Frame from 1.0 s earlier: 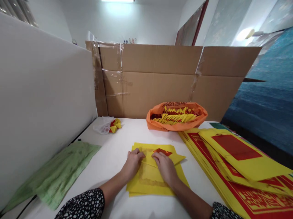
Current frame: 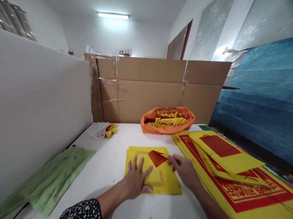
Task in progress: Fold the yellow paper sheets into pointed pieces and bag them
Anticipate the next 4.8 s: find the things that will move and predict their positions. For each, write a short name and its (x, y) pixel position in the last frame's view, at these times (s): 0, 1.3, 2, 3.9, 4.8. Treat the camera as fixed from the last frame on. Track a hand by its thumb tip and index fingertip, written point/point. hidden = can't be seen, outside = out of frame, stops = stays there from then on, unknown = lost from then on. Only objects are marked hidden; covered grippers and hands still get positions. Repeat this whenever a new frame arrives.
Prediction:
yellow paper sheet with red patch: (157, 158) (151, 157) (150, 155) hidden (150, 161)
left hand: (154, 190)/(152, 166) (145, 158)/(147, 160) (144, 151)/(148, 152) unknown
right hand: (169, 157)/(168, 163) (161, 157)/(156, 156) (155, 159)/(152, 152) (156, 160)/(162, 143) (154, 174)/(150, 175)

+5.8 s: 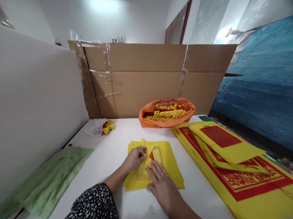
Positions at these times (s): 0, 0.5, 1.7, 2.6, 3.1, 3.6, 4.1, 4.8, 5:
yellow paper sheet with red patch: (148, 153) (148, 152) (144, 145) (149, 162) (147, 156) (148, 153) (147, 153) (148, 153) (146, 150)
left hand: (146, 158)/(143, 159) (145, 158)/(146, 155) (144, 156)/(136, 141) (146, 167)/(150, 160) (145, 156)/(144, 160) (145, 154)/(144, 157) (145, 155)/(143, 158) (143, 157)/(146, 148) (144, 154)/(145, 143)
right hand: (146, 186)/(146, 167) (146, 185)/(145, 167) (144, 155)/(146, 142) (155, 173)/(148, 172) (150, 160)/(146, 156) (141, 182)/(145, 161) (142, 185)/(145, 162) (145, 190)/(144, 165) (146, 179)/(145, 158)

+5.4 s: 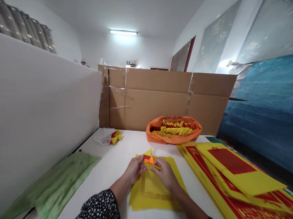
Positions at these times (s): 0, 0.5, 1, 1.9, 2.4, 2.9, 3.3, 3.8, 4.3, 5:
yellow paper sheet with red patch: (149, 159) (150, 160) (153, 162) (149, 160) (150, 158) (160, 126) hidden hidden hidden hidden
yellow paper sheet with red patch: (153, 184) (153, 184) (153, 184) (153, 184) (153, 184) (153, 184) (153, 184) (153, 184) (162, 173) (163, 172)
left hand: (146, 155)/(148, 158) (150, 157)/(152, 159) (148, 156)/(155, 157) (146, 154)/(146, 152) (152, 160)/(145, 148) (153, 173)/(152, 162) (153, 173)/(153, 163) (169, 207)/(171, 180) (170, 207)/(175, 187) (172, 211)/(175, 179)
right hand: (152, 166)/(155, 168) (153, 166)/(156, 168) (159, 164)/(159, 166) (156, 163)/(159, 170) (152, 164)/(152, 161) (157, 124)/(159, 121) (158, 127)/(161, 124) (177, 177)/(173, 168) (192, 202)/(184, 181) (191, 194)/(182, 188)

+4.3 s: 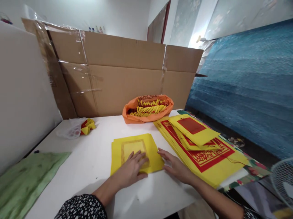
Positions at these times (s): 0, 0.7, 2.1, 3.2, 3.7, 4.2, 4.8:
yellow paper sheet with red patch: (136, 153) (136, 153) (134, 145) (131, 148) (132, 148) (136, 151) (133, 150)
left hand: (146, 176)/(150, 160) (148, 178)/(149, 154) (137, 153)/(139, 143) (137, 159)/(135, 146) (119, 158)/(124, 149) (125, 168)/(129, 165) (117, 156)/(120, 150)
right hand: (163, 166)/(157, 153) (162, 161)/(156, 159) (148, 138)/(150, 138) (134, 169)/(133, 152) (153, 159)/(154, 147) (134, 162)/(127, 158) (134, 153)/(130, 147)

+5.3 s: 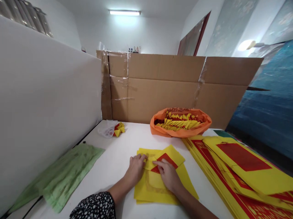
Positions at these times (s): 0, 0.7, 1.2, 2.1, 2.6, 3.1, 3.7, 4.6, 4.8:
yellow paper sheet with red patch: (163, 162) (164, 163) (166, 159) (166, 164) (168, 163) (170, 163) (172, 164) (173, 166) (168, 165)
left hand: (142, 163)/(147, 160) (157, 187)/(157, 169) (154, 165)/(161, 160) (154, 173)/(156, 171) (145, 163)/(149, 163) (147, 157)/(153, 152) (149, 155)/(152, 155) (173, 201)/(176, 178) (166, 180)/(173, 170)
right hand: (161, 166)/(153, 162) (169, 180)/(163, 173) (164, 169)/(158, 162) (175, 163)/(171, 165) (158, 169)/(159, 172) (163, 163)/(159, 158) (165, 164)/(158, 162) (191, 159)/(189, 162) (180, 163)/(177, 159)

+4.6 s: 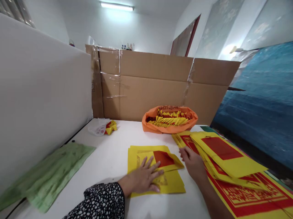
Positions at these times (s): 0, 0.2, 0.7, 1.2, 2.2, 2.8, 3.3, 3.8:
yellow paper sheet with red patch: (162, 160) (158, 160) (154, 154) (152, 156) (150, 160) stops
left hand: (161, 192)/(165, 171) (155, 174)/(162, 164) (146, 155)/(151, 152) (148, 157)/(149, 160) (144, 157)/(148, 158) (145, 156)/(148, 156) (145, 156)/(148, 158) (146, 160)/(147, 153)
right hand: (178, 152)/(176, 156) (168, 158)/(166, 154) (163, 159)/(158, 158) (158, 153)/(153, 151) (156, 162)/(154, 163) (156, 162)/(153, 161) (155, 163)/(151, 159) (152, 186)/(145, 164)

